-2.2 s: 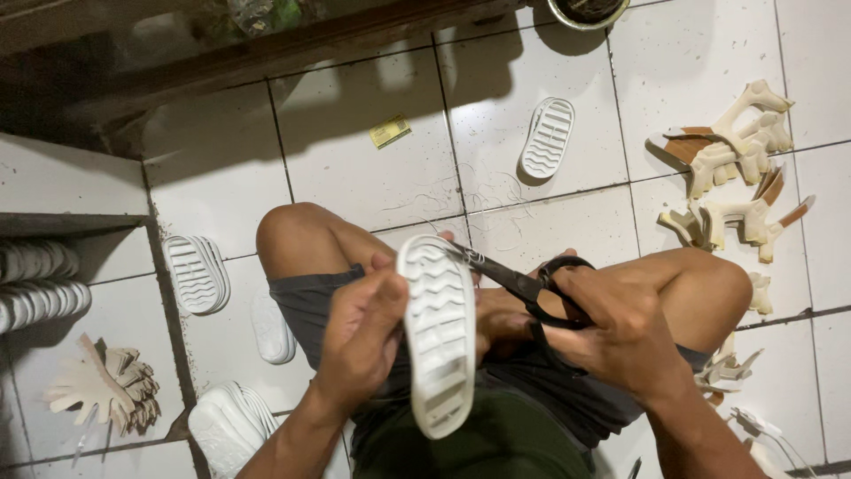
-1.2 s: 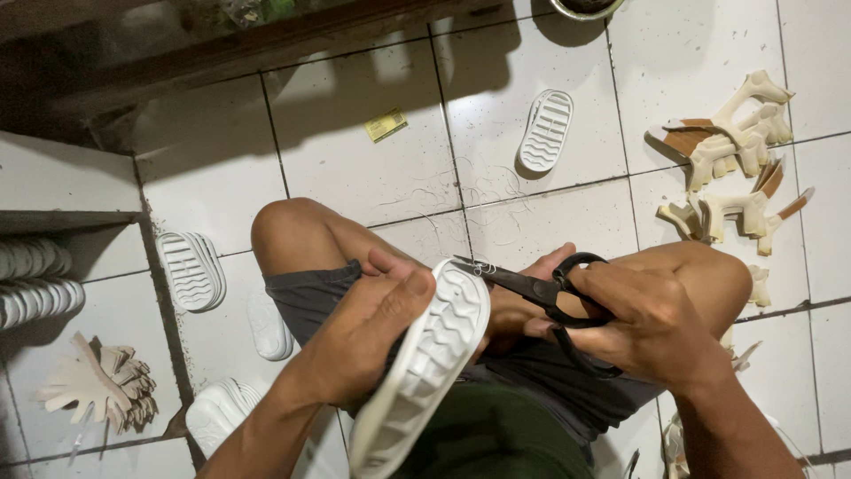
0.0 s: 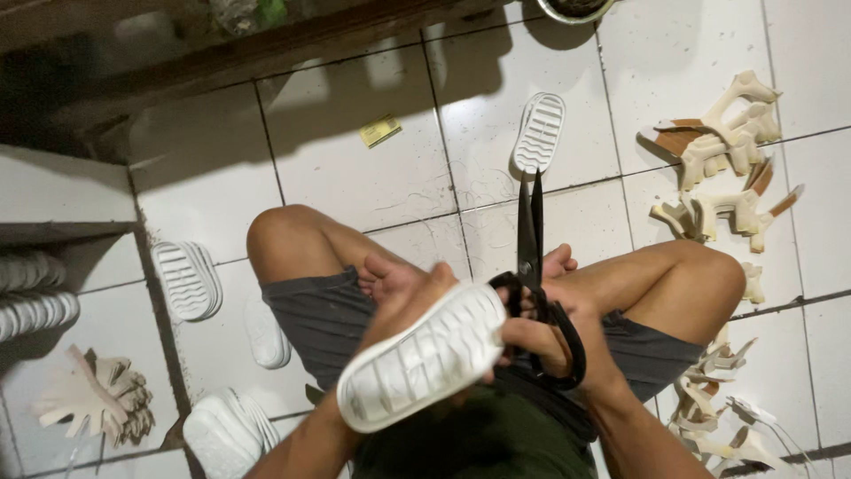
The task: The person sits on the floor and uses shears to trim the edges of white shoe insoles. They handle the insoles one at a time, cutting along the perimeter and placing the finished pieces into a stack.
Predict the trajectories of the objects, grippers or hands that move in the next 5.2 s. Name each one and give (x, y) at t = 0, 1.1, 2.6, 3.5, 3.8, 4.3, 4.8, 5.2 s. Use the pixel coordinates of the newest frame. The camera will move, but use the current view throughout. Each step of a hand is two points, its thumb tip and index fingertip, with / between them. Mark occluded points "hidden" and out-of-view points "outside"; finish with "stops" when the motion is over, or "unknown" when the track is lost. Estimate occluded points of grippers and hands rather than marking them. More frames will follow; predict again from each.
black shears: (531, 277) (534, 313) (512, 305) (493, 295) (492, 291) (506, 289) (512, 293) (526, 282)
white ribbed shoe insole: (423, 357) (371, 314) (445, 303) (435, 305) (439, 313) (440, 361) (434, 370) (365, 375)
left hand: (434, 272)/(481, 286) (452, 370)/(414, 263) (406, 302)/(391, 221) (411, 309)/(389, 234) (407, 309)/(395, 238) (382, 295)/(429, 265) (396, 286)/(436, 304) (404, 275)/(455, 295)
right hand: (502, 325)/(498, 307) (526, 361)/(566, 326) (530, 333)/(542, 296) (507, 324)/(520, 297) (515, 331)/(524, 289) (536, 319)/(545, 286) (543, 317)/(548, 288) (508, 325)/(521, 296)

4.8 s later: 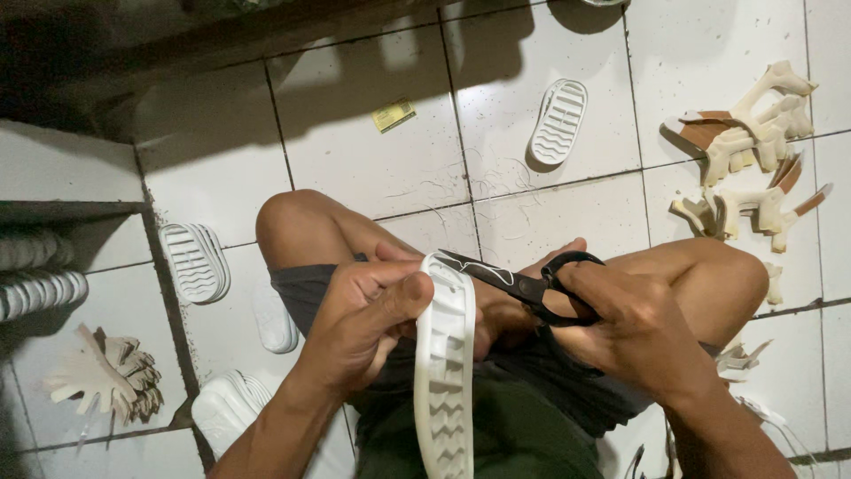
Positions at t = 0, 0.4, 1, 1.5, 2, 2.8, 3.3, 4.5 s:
black shears: (527, 289) (543, 278) (536, 302) (546, 316) (519, 311) (517, 281) (582, 199) (482, 233)
white ribbed shoe insole: (447, 366) (377, 369) (365, 299) (379, 325) (431, 302) (449, 263) (571, 108) (571, 108)
white ribbed shoe insole: (189, 262) (189, 262) (189, 262) (189, 262) (189, 262) (189, 262) (189, 262) (406, 252)
left hand: (411, 280)/(450, 298) (420, 269)/(471, 290) (429, 296)/(432, 250) (456, 342)/(443, 282) (465, 385)/(469, 289) (415, 230)/(429, 223) (349, 222)/(346, 198) (376, 240)/(356, 180)
right hand: (558, 314)/(565, 284) (522, 321)/(536, 292) (528, 353)/(540, 302) (559, 351)/(586, 337) (541, 346)/(551, 305) (490, 303)/(487, 308) (558, 190)/(546, 200) (463, 262)/(453, 262)

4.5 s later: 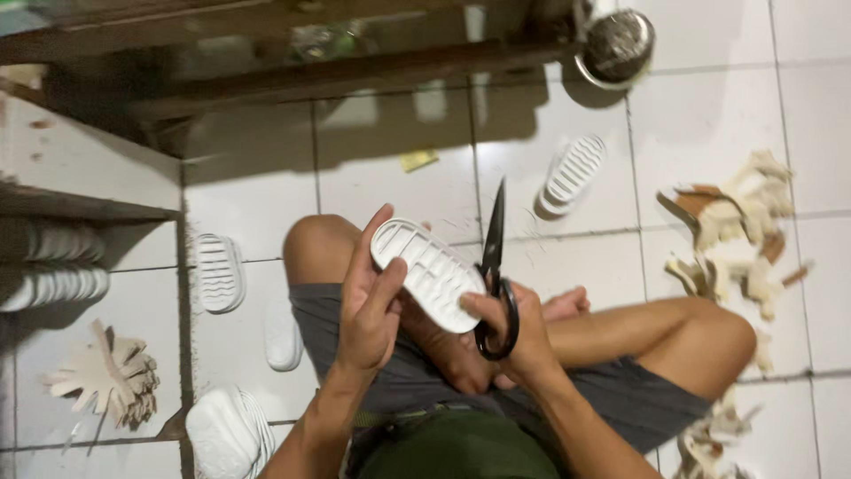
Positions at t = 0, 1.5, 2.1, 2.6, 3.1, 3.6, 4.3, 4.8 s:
black shears: (492, 270) (522, 327) (534, 329) (539, 330) (540, 336) (551, 339) (547, 349) (549, 350)
white ribbed shoe insole: (428, 274) (489, 341) (493, 369) (483, 374) (475, 379) (418, 354) (401, 297) (424, 297)
left hand: (399, 262)/(386, 208) (442, 307)/(448, 258) (441, 305)/(473, 281) (437, 296)/(481, 322) (444, 295)/(489, 333) (453, 297)/(503, 333) (459, 345)/(438, 266) (473, 363)/(442, 263)
right hand: (473, 295)/(463, 295) (534, 359)/(550, 334) (547, 359)/(572, 340) (545, 362)/(576, 334) (539, 369)/(582, 350) (535, 377)/(556, 343) (533, 401)/(554, 339) (541, 395)/(578, 361)

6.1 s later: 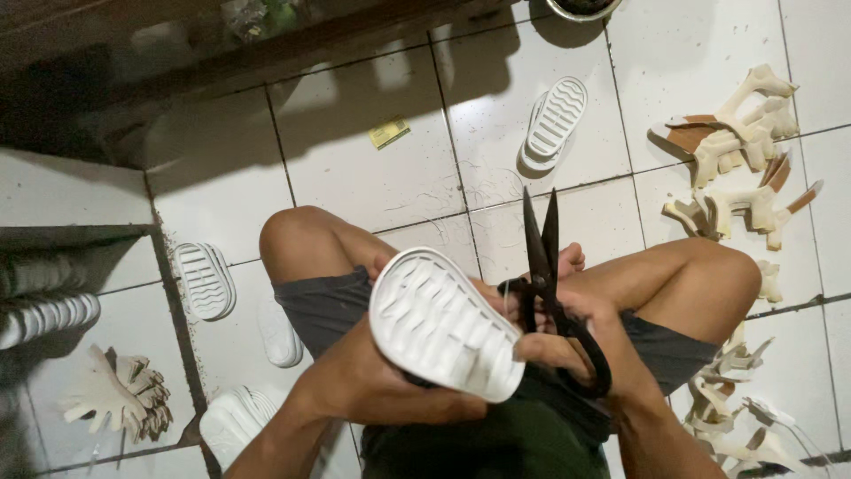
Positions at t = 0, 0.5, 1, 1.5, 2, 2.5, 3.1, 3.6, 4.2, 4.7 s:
black shears: (545, 282) (542, 309) (529, 304) (528, 304) (536, 306) (541, 305) (543, 309) (548, 305) (536, 316) (541, 319)
white ribbed shoe insole: (444, 325) (454, 297) (466, 313) (462, 339) (448, 367) (435, 373) (423, 343) (431, 350) (357, 298) (376, 329)
left hand: (483, 416)/(500, 307) (402, 288)/(418, 216) (425, 306)/(429, 236) (420, 316)/(439, 252) (412, 306)/(452, 276) (427, 294)/(448, 336) (406, 239)/(471, 292) (432, 249)/(491, 299) (418, 330)/(388, 225) (437, 343)/(431, 261)
right hand: (517, 339)/(513, 311) (539, 358)/(554, 305) (543, 337)/(556, 305) (538, 333)/(557, 306) (540, 338)/(575, 319) (539, 341)/(583, 310) (547, 340)/(574, 295) (526, 342)/(534, 319) (525, 363)/(540, 309) (538, 360)/(572, 329)

